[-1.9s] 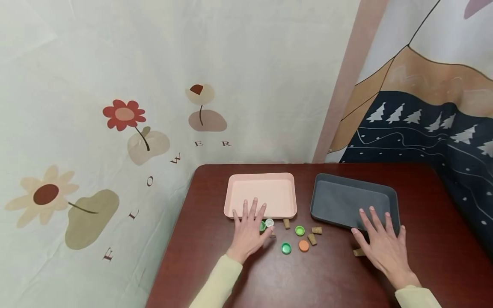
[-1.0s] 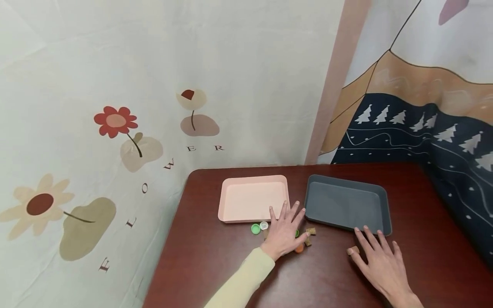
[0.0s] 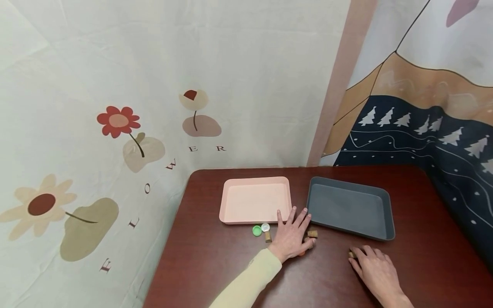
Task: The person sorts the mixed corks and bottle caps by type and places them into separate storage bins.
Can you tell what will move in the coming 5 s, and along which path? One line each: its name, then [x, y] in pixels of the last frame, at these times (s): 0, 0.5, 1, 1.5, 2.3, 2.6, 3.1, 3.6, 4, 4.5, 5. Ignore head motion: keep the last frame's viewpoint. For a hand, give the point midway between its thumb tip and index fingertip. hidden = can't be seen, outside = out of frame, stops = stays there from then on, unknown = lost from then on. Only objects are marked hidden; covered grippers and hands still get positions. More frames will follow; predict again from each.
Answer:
brown cork: [352, 254] [353, 247] [351, 227] [342, 209] [323, 207] [300, 207] stops
dark gray tray: [350, 207] [350, 207] [350, 207] [350, 207] [350, 207] [350, 207] [349, 208] [344, 208] [336, 206] stops
right hand: [345, 258] [346, 249] [344, 229] [339, 210] [322, 208] [338, 206] [385, 213] [376, 211] [363, 209] stops

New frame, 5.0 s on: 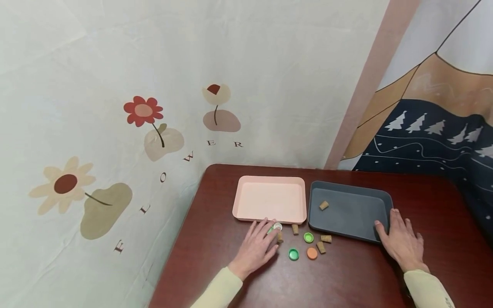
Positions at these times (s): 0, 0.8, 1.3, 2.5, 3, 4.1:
brown cork: [280, 239] [280, 237] [279, 234] [301, 218] [313, 209] [325, 211]
left hand: [272, 239] [276, 241] [275, 243] [295, 218] [309, 208] [321, 211]

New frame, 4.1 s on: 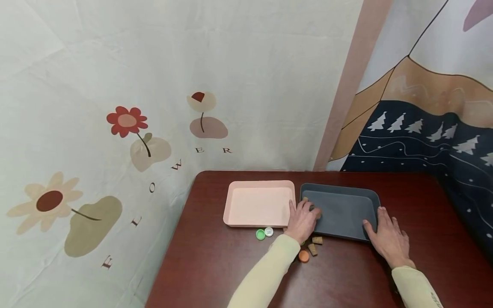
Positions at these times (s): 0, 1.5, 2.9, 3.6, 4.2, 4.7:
brown cork: [317, 215] [302, 223] stops
brown cork: [289, 236] [289, 236] [285, 236] [285, 235] [289, 232] [294, 220]
left hand: [313, 215] [282, 235] [281, 242] [281, 244] [285, 234] [291, 220]

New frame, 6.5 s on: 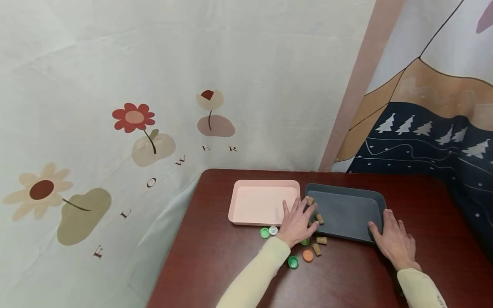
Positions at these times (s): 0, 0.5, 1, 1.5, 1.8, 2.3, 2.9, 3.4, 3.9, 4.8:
brown cork: [317, 250] [317, 250] [317, 250] [317, 250] [317, 250] hidden hidden hidden [315, 242] [324, 225]
left hand: [312, 214] [298, 217] [281, 214] [268, 215] [259, 215] [247, 217] [240, 216] [236, 212] [237, 212] [285, 227]
right hand: [373, 217] [372, 215] [347, 216] [327, 226] [318, 236] [302, 248] [301, 249] [306, 250] [309, 245] [318, 227]

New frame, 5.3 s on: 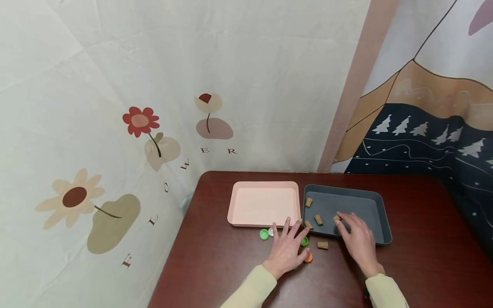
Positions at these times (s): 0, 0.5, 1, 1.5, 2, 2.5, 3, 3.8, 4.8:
brown cork: [337, 218] [332, 212] [329, 213] [323, 213] stops
right hand: [331, 219] [326, 212] [322, 214] [323, 214] [325, 220] [321, 229] [314, 245] [311, 253] [315, 249]

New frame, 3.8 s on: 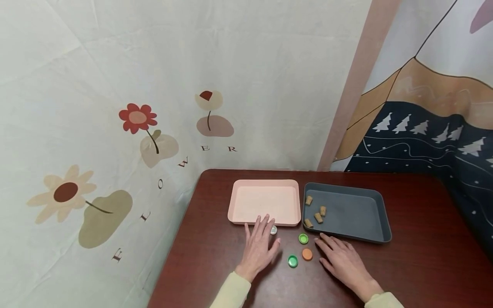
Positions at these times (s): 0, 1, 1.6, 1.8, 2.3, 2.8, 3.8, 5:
brown cork: hidden [320, 245] [323, 237] [326, 232] [334, 220] [339, 209] stops
left hand: [270, 231] [278, 235] [293, 237] [299, 239] [306, 241] [305, 241] [304, 241] [250, 214]
right hand: [311, 251] [315, 247] [320, 240] [321, 235] [328, 223] [333, 211] [332, 212] [332, 215]

